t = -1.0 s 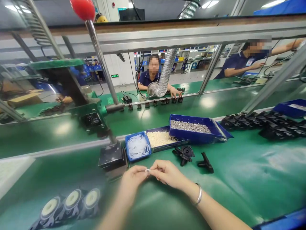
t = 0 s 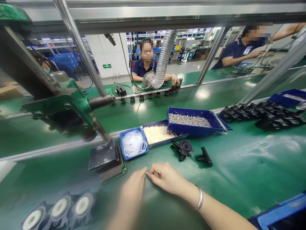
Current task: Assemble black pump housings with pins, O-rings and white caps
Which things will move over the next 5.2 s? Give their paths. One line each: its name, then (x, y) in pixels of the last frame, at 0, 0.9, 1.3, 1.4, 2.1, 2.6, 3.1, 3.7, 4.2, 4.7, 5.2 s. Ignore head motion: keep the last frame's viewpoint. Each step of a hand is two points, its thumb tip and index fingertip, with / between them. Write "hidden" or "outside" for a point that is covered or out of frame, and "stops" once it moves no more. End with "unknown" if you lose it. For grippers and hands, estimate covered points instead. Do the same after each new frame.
black pump cover with spout: (205, 158) (180, 169) (168, 175) (153, 182) (143, 171) (142, 173) (143, 173) (143, 173) (147, 163) (146, 163) (145, 162)
black pump housing with white rotor: (82, 208) (82, 208) (82, 208) (82, 208) (82, 208) (82, 208) (82, 208) (82, 208) (82, 208) (93, 201) (130, 193)
short metal pin: (148, 174) (214, 156) hidden hidden hidden (146, 174) (142, 175) (143, 175) (144, 181) (140, 181) (131, 184)
small white cap: (146, 172) (211, 153) hidden hidden hidden (144, 173) (140, 174) hidden hidden hidden hidden
left hand: (133, 179)/(135, 171) (141, 188)/(136, 174) (136, 180)/(148, 176) (129, 175)/(143, 172) (118, 168)/(129, 163) (119, 167)/(129, 164) (120, 171)/(128, 165) (130, 186)/(130, 165) (130, 187)/(137, 167) (75, 220)/(85, 189) (123, 216)/(113, 178)
right hand: (138, 178)/(139, 181) (192, 154)/(189, 157) outside/(164, 228) outside (132, 219)/(132, 220) (134, 179)/(136, 182) (134, 181)/(133, 185) (132, 179)/(136, 184) (134, 169)/(128, 169) (133, 174)/(128, 174) (120, 175)/(125, 174)

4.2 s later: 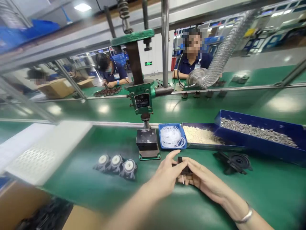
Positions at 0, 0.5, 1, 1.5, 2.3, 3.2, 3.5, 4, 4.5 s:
black pump cover with spout: (183, 167) (181, 168) (175, 164) (162, 167) (163, 173) (165, 177) (144, 142) (147, 128) (148, 130)
black pump housing with white rotor: (129, 168) (132, 172) (165, 182) (164, 184) (160, 184) (164, 184) (145, 151) (148, 136) (148, 138)
press lever with red knob: (165, 38) (165, 38) (165, 38) (165, 38) (165, 38) (165, 38) (165, 38) (216, 61) (191, 113)
short metal pin: (183, 179) (179, 176) (171, 174) hidden hidden hidden hidden hidden hidden
left hand: (166, 177)/(177, 163) (119, 179)/(128, 161) (156, 197)/(150, 163) (156, 196)/(148, 162) (157, 200)/(153, 172) (159, 201)/(153, 176) (138, 161)/(131, 144) (141, 142)/(134, 129) (141, 142)/(134, 129)
right hand: (174, 164)/(166, 162) (172, 167)/(166, 166) (162, 162)/(165, 164) (149, 169)/(153, 169) (148, 179)/(157, 177) (147, 182)/(157, 179) (162, 105)/(168, 85) unknown

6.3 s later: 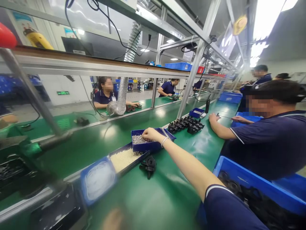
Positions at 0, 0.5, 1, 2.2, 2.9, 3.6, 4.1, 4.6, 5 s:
few small silver screws: hidden (142, 134) (119, 200) hidden (128, 205) (130, 207) (127, 211) hidden hidden
right hand: (127, 139)/(128, 138) (127, 135)/(128, 137) (103, 206)/(100, 212) (115, 197)/(112, 203) (116, 215)/(119, 216) (125, 224)/(115, 222) (120, 229)/(111, 217) (122, 229)/(110, 227) (121, 229)/(110, 226)

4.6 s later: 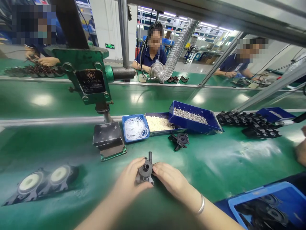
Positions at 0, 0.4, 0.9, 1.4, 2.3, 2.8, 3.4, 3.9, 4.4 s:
few small silver screws: hidden hidden hidden (195, 110) (148, 154) (158, 145) (153, 168) (149, 178) (148, 178)
left hand: (138, 186)/(133, 163) (138, 184)/(133, 163) (133, 179)/(134, 163) (135, 178)/(137, 166) (128, 159)/(132, 159) (130, 158)/(133, 160) (132, 188)/(135, 162) (133, 188)/(134, 163) (132, 193)/(134, 163)
right hand: (146, 177)/(139, 171) (145, 177)/(139, 171) (170, 110)/(172, 110) (173, 105)/(174, 109) (135, 148)/(135, 152) (149, 143)/(147, 140) (143, 171)/(144, 173) (143, 186)/(136, 185) (151, 185)/(140, 181)

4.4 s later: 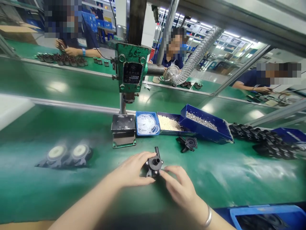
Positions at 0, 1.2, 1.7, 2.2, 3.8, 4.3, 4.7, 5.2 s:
black pump cover with spout: (154, 163) (289, 165) (280, 161) hidden hidden hidden hidden hidden
black pump housing with white rotor: (153, 172) (278, 168) (272, 164) hidden hidden hidden hidden hidden
short metal pin: hidden hidden hidden hidden hidden (256, 134) (215, 140) (151, 149)
right hand: (157, 180)/(148, 173) (241, 150)/(251, 148) (241, 148)/(254, 148) (197, 156)/(200, 150) (203, 125)/(203, 124) (240, 123)/(236, 124) (170, 141)/(166, 142) (141, 149)/(138, 154)

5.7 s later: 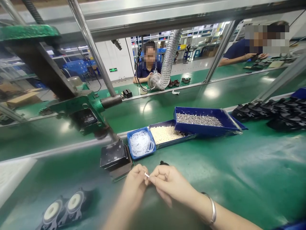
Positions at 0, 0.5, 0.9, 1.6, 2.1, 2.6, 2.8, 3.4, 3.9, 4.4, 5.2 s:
black pump cover with spout: (164, 176) (164, 176) (164, 176) (161, 176) (153, 173) (147, 169) (147, 168) (145, 168) (146, 168) (147, 167) (147, 181)
short metal pin: (148, 176) (149, 177) (162, 161) (162, 156) (172, 146) (153, 167) (153, 166) (151, 174) (151, 171) (151, 171) (150, 203)
small white cap: (146, 174) (146, 175) (161, 159) (161, 154) (171, 143) (151, 166) (151, 164) (148, 172) (148, 169) (149, 170) hidden
left hand: (133, 170)/(133, 179) (134, 173)/(132, 182) (142, 182)/(142, 170) (144, 186)/(151, 184) (142, 180)/(139, 180) (144, 181)/(134, 164) (143, 178)/(132, 161) (139, 178)/(132, 160) (140, 177)/(133, 161) (136, 177)/(136, 162) (132, 201)/(142, 190)
right hand: (136, 178)/(139, 186) (136, 179)/(139, 185) (152, 163)/(150, 168) (150, 157)/(150, 162) (159, 149)/(158, 154) (142, 172)/(144, 178) (142, 170)/(142, 175) (142, 180)/(140, 182) (141, 176)/(140, 179) (143, 176)/(144, 185) (139, 187)/(133, 190)

